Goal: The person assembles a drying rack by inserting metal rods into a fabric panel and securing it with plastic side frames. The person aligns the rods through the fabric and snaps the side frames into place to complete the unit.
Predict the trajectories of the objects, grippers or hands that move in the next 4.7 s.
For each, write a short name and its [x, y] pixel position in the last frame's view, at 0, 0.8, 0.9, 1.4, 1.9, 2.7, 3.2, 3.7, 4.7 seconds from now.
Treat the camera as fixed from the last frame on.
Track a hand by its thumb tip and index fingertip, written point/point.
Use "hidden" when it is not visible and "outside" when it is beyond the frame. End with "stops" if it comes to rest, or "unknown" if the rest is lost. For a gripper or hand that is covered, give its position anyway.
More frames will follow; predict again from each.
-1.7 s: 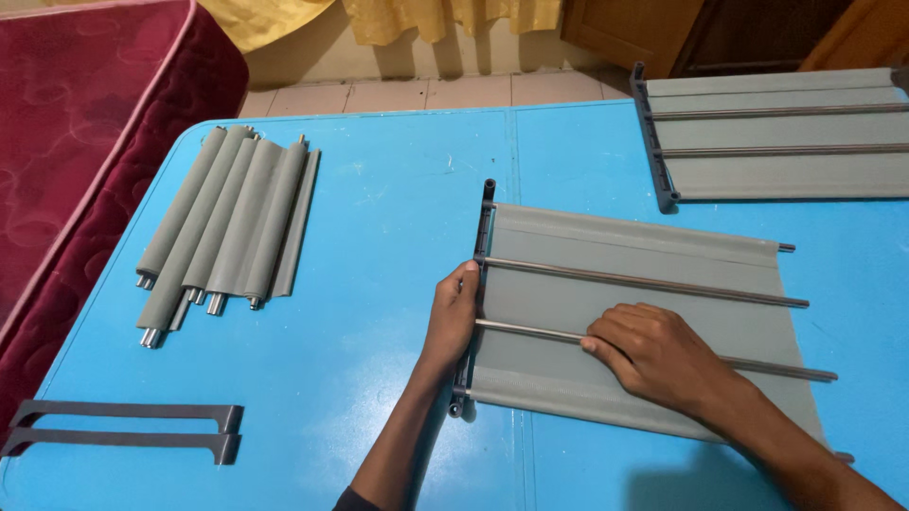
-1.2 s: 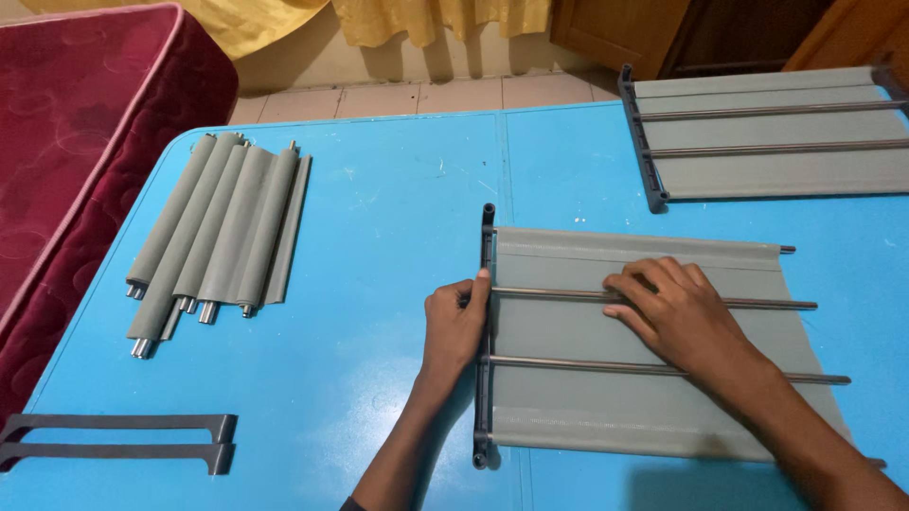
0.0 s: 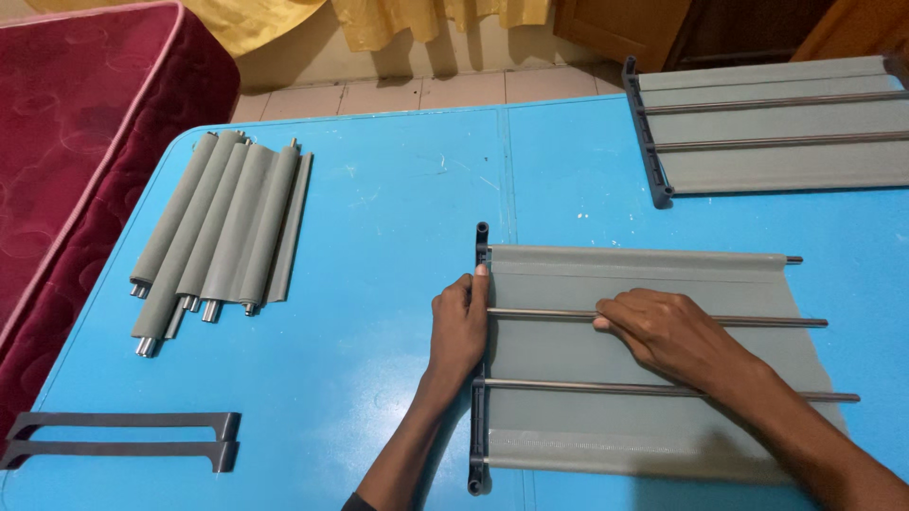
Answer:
grey fabric rack panel: [646, 359] [588, 342] [590, 343] [596, 345] [583, 342] [416, 341] stops
dark plastic side frame: [480, 355] [428, 329] [429, 331] [433, 333] [440, 321] stops
dark plastic side frame: [121, 449] [121, 449] [121, 449] [121, 449] [121, 449] [55, 471] [57, 475] [79, 473] [503, 331]
metal rod: [653, 318] [602, 299] [604, 300] [602, 301] [587, 282] stops
metal rod: [668, 390] [668, 390] [668, 390] [668, 390] [594, 376] [434, 386] stops
left hand: [481, 265]/[486, 310] [446, 266]/[428, 279] [448, 270]/[429, 279] [454, 294]/[433, 275] [384, 351]/[371, 332] [155, 450]/[157, 438] [154, 458]/[149, 453] [140, 451]/[128, 462] [490, 310]/[488, 294]
right hand: [600, 325]/[605, 317] [610, 314]/[595, 293] [617, 304]/[597, 295] [618, 304]/[600, 294] [544, 373]/[532, 343] [224, 476]/[229, 448] [196, 473]/[210, 434] [215, 470]/[235, 441] [574, 344]/[556, 389]

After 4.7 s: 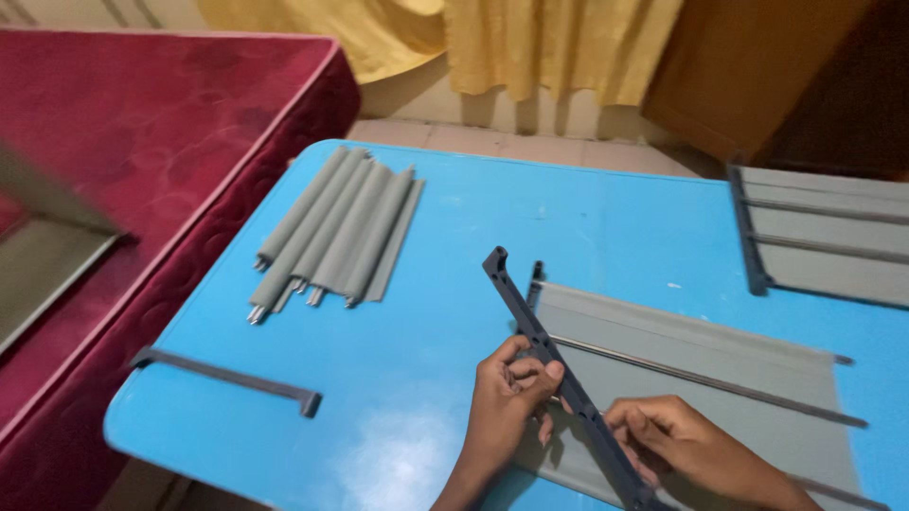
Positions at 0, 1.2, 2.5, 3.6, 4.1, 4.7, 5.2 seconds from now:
grey fabric rack panel: [689, 390] [653, 406] [650, 389] [657, 386] stops
dark plastic side frame: [534, 295] [534, 295] [502, 348] [506, 347] [513, 347] stops
dark plastic side frame: [571, 386] [705, 378] [688, 357] stops
metal rod: [703, 380] [657, 369] [664, 353] stops
metal rod: [810, 484] [810, 484] [664, 412] [667, 416] [680, 418] stops
left hand: [557, 365]/[553, 351] [593, 373]/[611, 350] [513, 330]/[490, 311] [515, 327]/[508, 336] [520, 329]/[516, 337] [523, 331]/[515, 340] [526, 332]/[512, 347]
right hand: [627, 412]/[603, 453] [668, 392]/[713, 419] [564, 400]/[571, 387] [559, 417]/[567, 391] [569, 407]/[567, 393] [562, 402]/[577, 401] [560, 410]/[553, 396]

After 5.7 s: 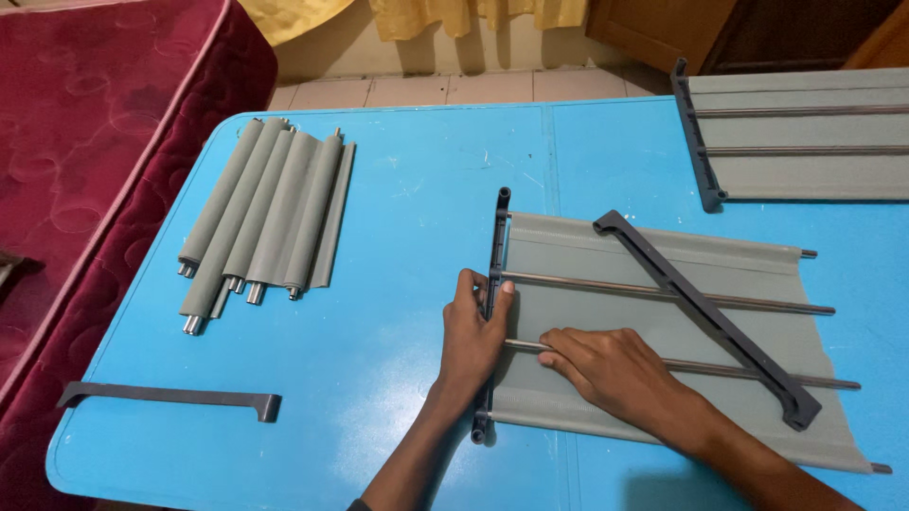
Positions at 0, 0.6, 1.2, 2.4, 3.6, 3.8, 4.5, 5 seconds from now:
grey fabric rack panel: [660, 329] [671, 346] [669, 357] [659, 361] [648, 358] stops
dark plastic side frame: [493, 312] [502, 341] [501, 357] [498, 360] [480, 349] stops
metal rod: [665, 294] [670, 307] [675, 313] [665, 320] [652, 308] stops
metal rod: [677, 365] [672, 388] stops
left hand: [508, 281]/[491, 295] [507, 277]/[500, 300] [502, 276]/[501, 286] [489, 277]/[495, 294] [473, 266]/[482, 283] stops
right hand: [542, 362]/[546, 350] [575, 319]/[578, 289] [525, 322]/[520, 309] [532, 323]/[553, 333] [560, 320]/[572, 313] [531, 326]/[532, 301] [514, 314]/[534, 324] [518, 320]/[516, 310]

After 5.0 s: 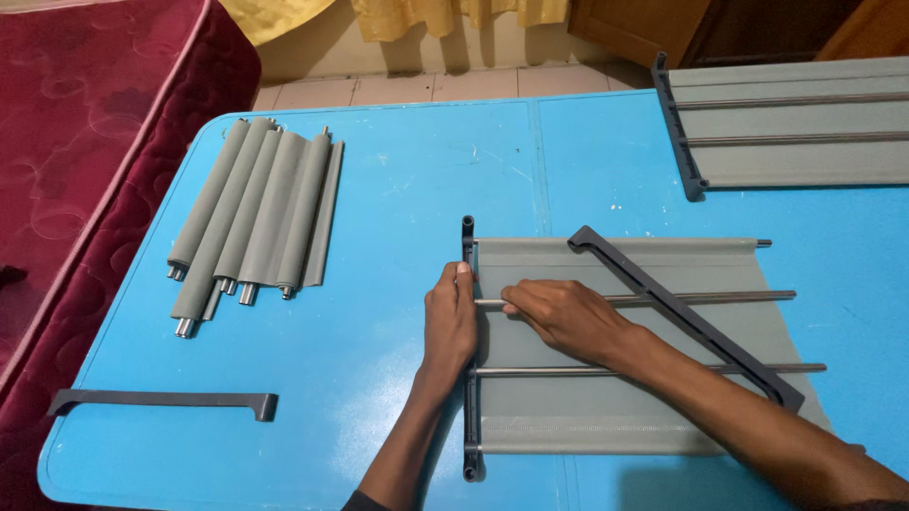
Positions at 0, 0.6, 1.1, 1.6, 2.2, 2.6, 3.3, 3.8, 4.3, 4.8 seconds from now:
grey fabric rack panel: [632, 341] [630, 344] [622, 343] [627, 341] [635, 318] [647, 316] [642, 309] [643, 312] [647, 306] [654, 307]
dark plastic side frame: [470, 345] [467, 341] [460, 347] [459, 347] [472, 306] [475, 297] [475, 286] [480, 279] [485, 271] [490, 272]
metal rod: [635, 299] [635, 300] [627, 301] [627, 303] [654, 278] stops
metal rod: [648, 370] [648, 370] [648, 370] [648, 370] [654, 348] [672, 339] [659, 342] stops
left hand: [460, 262]/[476, 286] [462, 261]/[474, 280] [451, 262]/[466, 290] [449, 264]/[464, 291] [480, 274]/[473, 248] [496, 275]/[473, 240] [477, 275]/[476, 262] [482, 275]/[482, 271] [491, 283]/[482, 265] [494, 282]/[487, 264]
right hand: [507, 313]/[505, 303] [500, 315]/[509, 303] [524, 314]/[524, 302] [517, 313]/[522, 307] [535, 356]/[532, 335] [536, 343]/[538, 329] [529, 336]/[533, 322] [516, 403]/[525, 367] [518, 399]/[538, 379] [518, 398]/[534, 390]

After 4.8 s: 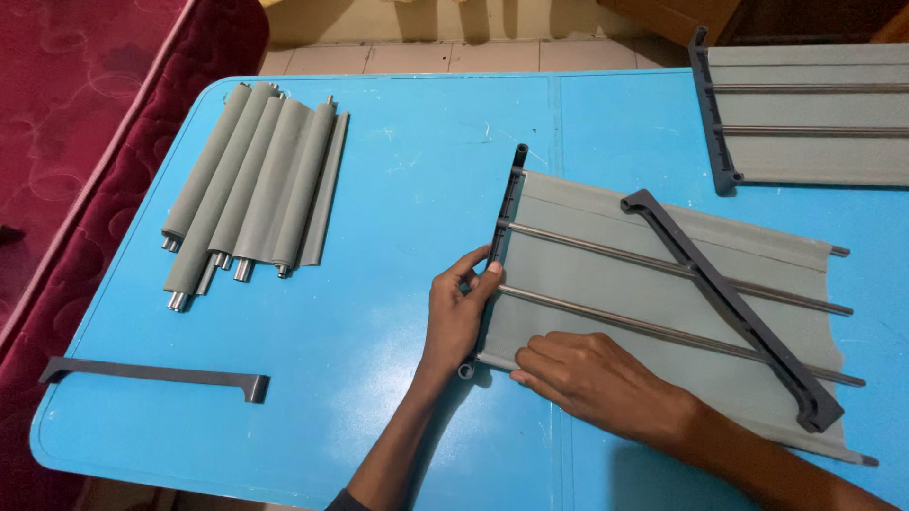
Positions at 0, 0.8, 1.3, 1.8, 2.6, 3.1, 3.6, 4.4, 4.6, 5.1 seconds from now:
grey fabric rack panel: [668, 301] [669, 310] [666, 313] [667, 315] [677, 345] [672, 346] [667, 341] [608, 303] [612, 300] [622, 305]
dark plastic side frame: [497, 255] [494, 281] [494, 289] [498, 291] [502, 334] [503, 338] [496, 328] [458, 269] [469, 259] [506, 273]
dark plastic side frame: [730, 301] [730, 301] [730, 301] [730, 301] [730, 301] [730, 301] [730, 301] [721, 293] [761, 283] outside
metal rod: [675, 268] [675, 268] [675, 268] [675, 268] [685, 303] [684, 304] [678, 298] [620, 263] [620, 263] [654, 263]
metal rod: [676, 335] [681, 349] [685, 353] [685, 352] [742, 336] stops
left hand: [501, 266]/[494, 247] [495, 261]/[491, 281] [493, 259]/[497, 289] [500, 260]/[500, 269] [518, 268]/[510, 297] [517, 272]/[511, 295] [511, 258]/[503, 276] [457, 261]/[442, 231] [470, 262]/[450, 220] [686, 288]/[681, 263]
right hand: [519, 386]/[536, 378] [533, 336]/[541, 317] [531, 339]/[528, 327] [522, 346]/[524, 323] [550, 309]/[545, 289] [544, 308]/[545, 295] [533, 297]/[537, 291] [648, 304]/[653, 250] [674, 282]/[668, 226] [839, 259]/[874, 187]

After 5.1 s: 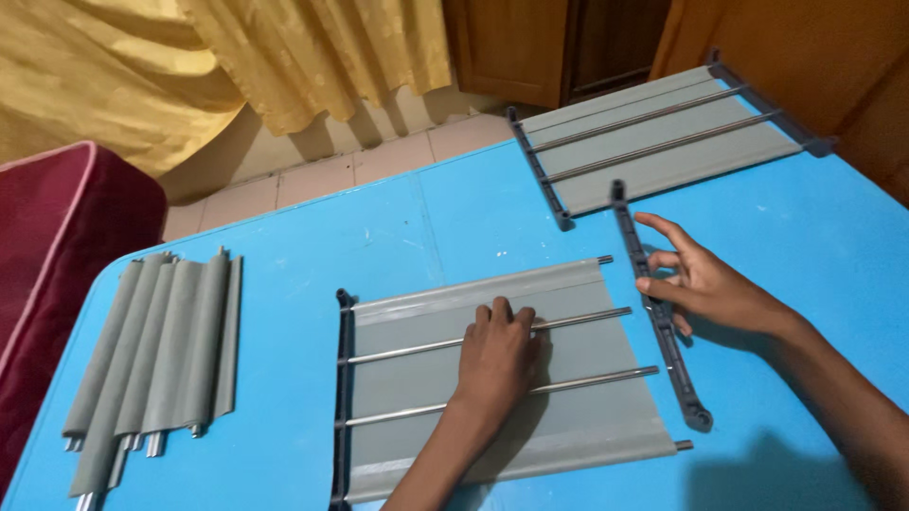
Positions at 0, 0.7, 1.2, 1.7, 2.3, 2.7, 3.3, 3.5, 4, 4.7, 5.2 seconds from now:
grey fabric rack panel: [490, 376] [500, 380] [498, 378] [495, 381] [497, 385] [494, 386] [484, 380] [483, 379] [480, 380] [479, 378] [465, 378]
dark plastic side frame: [655, 305] [693, 329] [706, 336] [689, 353] [675, 358] [671, 361] [673, 349] [662, 350] [655, 350] [649, 349] [628, 340]
metal rod: [490, 336] [511, 340] [511, 340] [511, 340] [511, 340] [511, 340] [497, 343] [494, 343] [482, 345] [477, 346] [462, 347]
left hand: [536, 343]/[526, 323] [600, 279]/[592, 270] [596, 263]/[590, 262] [611, 262]/[597, 266] [612, 262]/[596, 272] [598, 279]/[595, 259] [607, 330]/[604, 321] [604, 328]/[603, 318] [596, 331]/[604, 315] [599, 327]/[601, 309] [615, 379]/[614, 370]
right hand: [631, 285]/[640, 218] [663, 308]/[671, 226] [660, 272]/[653, 284] [646, 290]/[645, 305] [632, 295]/[629, 305] [630, 297]/[628, 309] [625, 291]/[620, 304] [629, 298]/[611, 299] [625, 300]/[603, 285] [623, 311]/[609, 273] [623, 335]/[603, 279]

